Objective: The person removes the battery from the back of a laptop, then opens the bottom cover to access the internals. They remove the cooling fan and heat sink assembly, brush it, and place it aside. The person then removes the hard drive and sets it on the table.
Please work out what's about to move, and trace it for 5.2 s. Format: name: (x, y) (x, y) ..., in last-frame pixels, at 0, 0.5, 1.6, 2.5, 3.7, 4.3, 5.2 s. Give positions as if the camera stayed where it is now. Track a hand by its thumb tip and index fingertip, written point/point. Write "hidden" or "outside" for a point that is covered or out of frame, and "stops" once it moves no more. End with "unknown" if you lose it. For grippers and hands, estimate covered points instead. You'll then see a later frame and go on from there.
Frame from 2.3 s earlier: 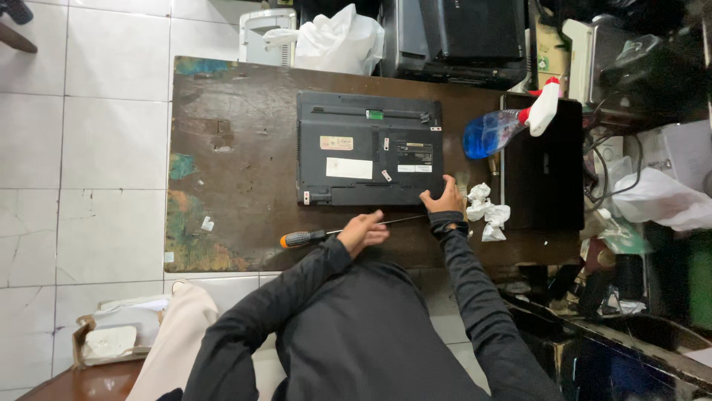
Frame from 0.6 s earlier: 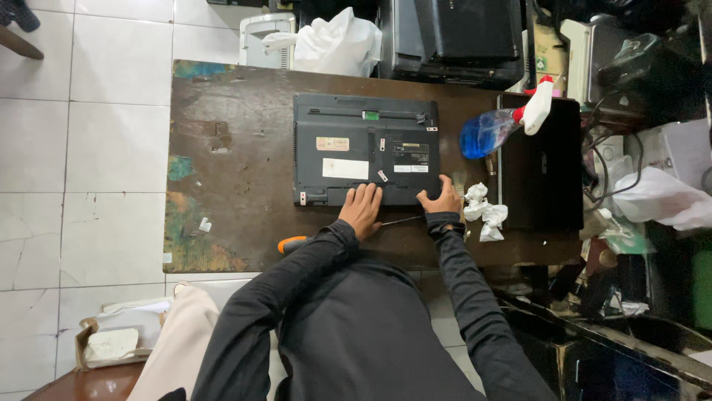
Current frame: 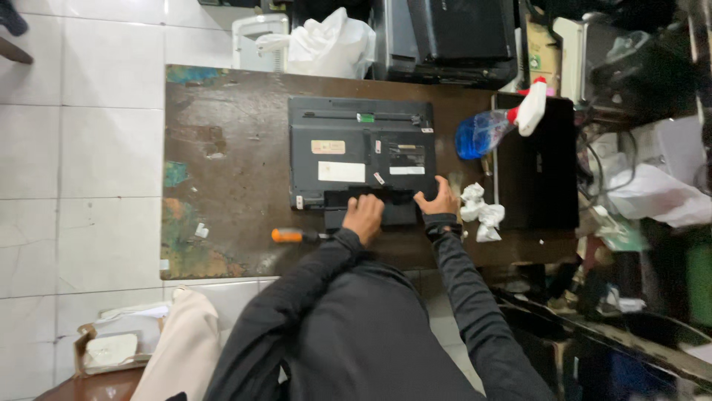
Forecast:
black laptop battery pack: (369, 215) (370, 216) (353, 182) (371, 185) (363, 221) (363, 192) (365, 191)
orange and black screwdriver: (325, 236) (338, 263) stops
left hand: (382, 217)/(381, 210) (378, 229)/(388, 208) (344, 186)/(340, 162) (355, 199)/(354, 174) (371, 189)/(373, 185) (304, 165)/(328, 169) (305, 169)/(331, 169)
right hand: (419, 197)/(437, 177) (419, 197)/(437, 179) (418, 196)/(436, 177) (426, 187)/(426, 174) (394, 204)/(399, 197) (401, 204)/(422, 174) (424, 199)/(424, 170)

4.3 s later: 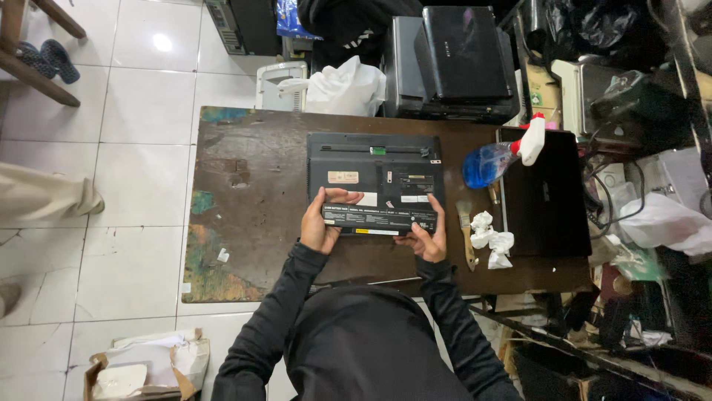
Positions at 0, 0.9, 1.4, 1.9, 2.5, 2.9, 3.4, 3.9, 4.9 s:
black laptop battery pack: (378, 219) (381, 218) (401, 212) (408, 212) (403, 215) (410, 209) (406, 213) (402, 214) (410, 214)
left hand: (324, 194)/(346, 198) (325, 197)/(348, 198) (325, 191)/(349, 182) (303, 205)/(345, 189) (317, 227)/(368, 201) (320, 217)/(370, 192) (316, 218)/(369, 197) (315, 218)/(367, 197) (324, 218)/(373, 198)
right hand: (415, 231)/(433, 202) (436, 225)/(436, 198) (470, 229)/(481, 192) (473, 227)/(489, 194) (458, 232)/(493, 195) (443, 232)/(441, 212) (434, 241)/(464, 214) (433, 240)/(480, 204) (494, 205)/(476, 186)

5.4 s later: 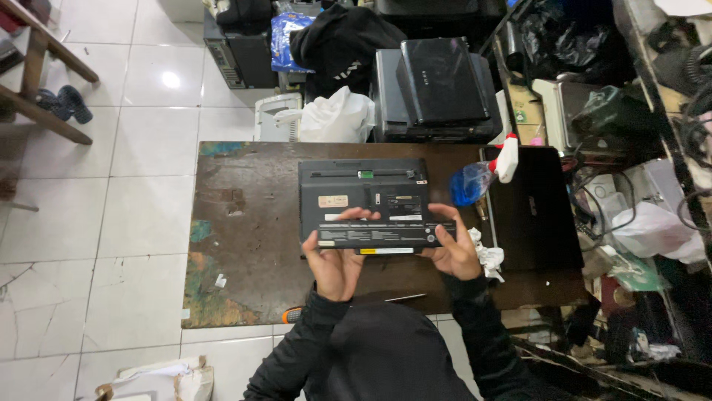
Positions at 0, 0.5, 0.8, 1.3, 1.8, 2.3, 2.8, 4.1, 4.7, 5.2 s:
black laptop battery pack: (386, 236) (352, 254) (296, 237) (221, 223) (225, 215) stops
left hand: (314, 235)/(358, 216) (349, 248)/(330, 233) (304, 222)/(288, 208) (239, 222)/(214, 198) (240, 215)/(212, 191) (246, 216)/(211, 191) (290, 246)/(278, 227) (328, 265)/(297, 233) stops
right hand: (442, 234)/(437, 212) (384, 280)/(379, 268) (401, 262)/(395, 242) (413, 264)/(420, 244) (416, 268)/(421, 254) (410, 268)/(415, 255) (405, 278)/(406, 268) (418, 239)/(426, 219) (397, 254)/(393, 245) (394, 253)/(389, 245)

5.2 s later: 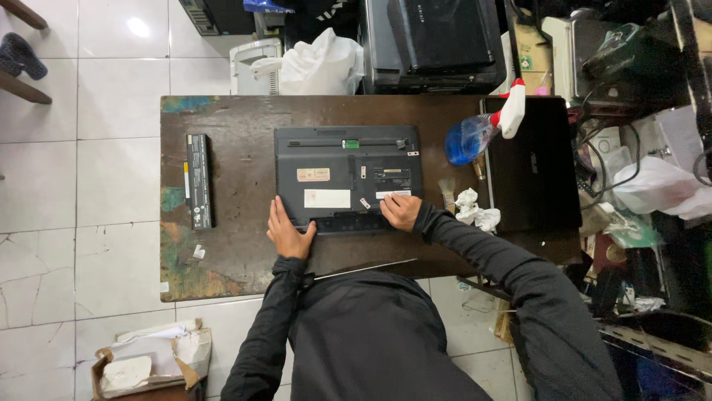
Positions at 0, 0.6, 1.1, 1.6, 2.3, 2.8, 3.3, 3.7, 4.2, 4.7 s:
small black plastic cover panel: (389, 204) (380, 183) (380, 198) (382, 191) (386, 193) (379, 195) (327, 212) (186, 202) (187, 211) hidden
left hand: (316, 230)/(277, 199) (315, 222)/(288, 199) (361, 210)/(364, 200) (359, 196)/(361, 181) (359, 197)/(363, 182) (345, 192)/(361, 183) (318, 227)/(319, 222) (193, 198)/(184, 199) (196, 201)/(183, 201) (357, 218)/(358, 212)
right hand: (384, 217)/(378, 208) (383, 194)/(383, 184) (388, 202)/(390, 201) (414, 189)/(406, 190) (419, 190)/(403, 191) (416, 192)/(398, 192) (373, 215)/(366, 209) (399, 215)/(397, 208) (418, 218)/(418, 210) (407, 219)/(409, 213)

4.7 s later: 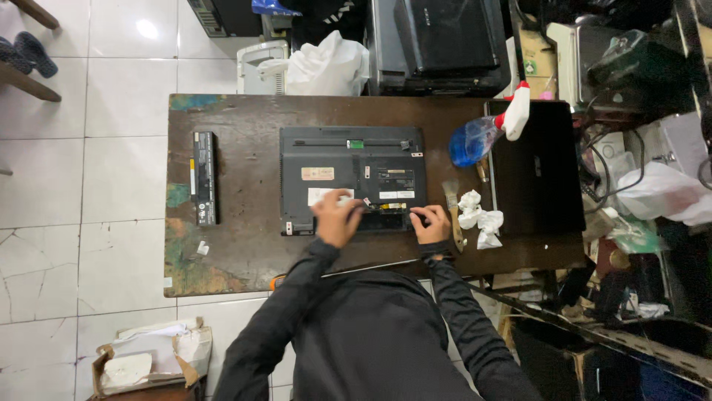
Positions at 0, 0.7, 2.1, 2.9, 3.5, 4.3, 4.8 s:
left hand: (361, 215)/(362, 209) (388, 220)/(392, 210) (389, 220)/(394, 207) (389, 221)/(393, 209) (401, 217)/(394, 203) (391, 208)/(391, 206) (362, 214)/(364, 205)
right hand: (410, 217)/(412, 211) (404, 220)/(406, 214) (409, 214)/(406, 206) (397, 211)/(399, 204) (396, 216)/(400, 203) (393, 215)/(394, 207) (397, 205)/(395, 198)

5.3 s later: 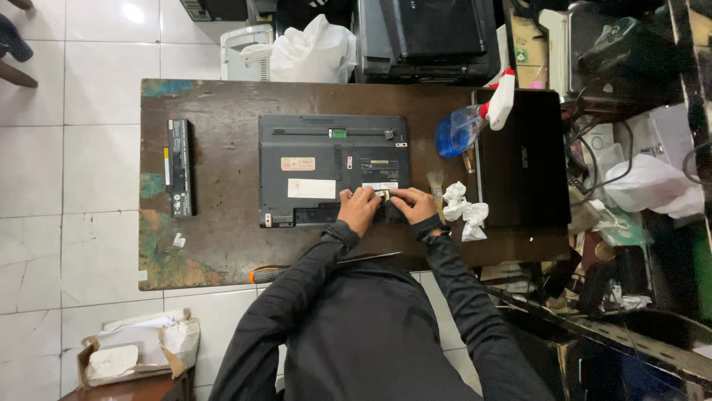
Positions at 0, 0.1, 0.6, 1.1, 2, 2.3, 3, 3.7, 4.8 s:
left hand: (384, 209)/(382, 206) (386, 209)/(381, 208) (384, 204)/(379, 202) (375, 217)/(375, 206) (378, 236)/(388, 224) (378, 238)/(389, 224) (371, 246)/(382, 220) (339, 206)/(337, 187) (305, 155)/(271, 128)
right hand: (391, 203)/(389, 195) (394, 203)/(393, 194) (409, 216)/(411, 207) (389, 231)/(415, 202) (382, 225)/(414, 202) (384, 227)/(413, 203) (397, 193)/(414, 191) (416, 209)/(428, 199) (406, 221)/(416, 206)

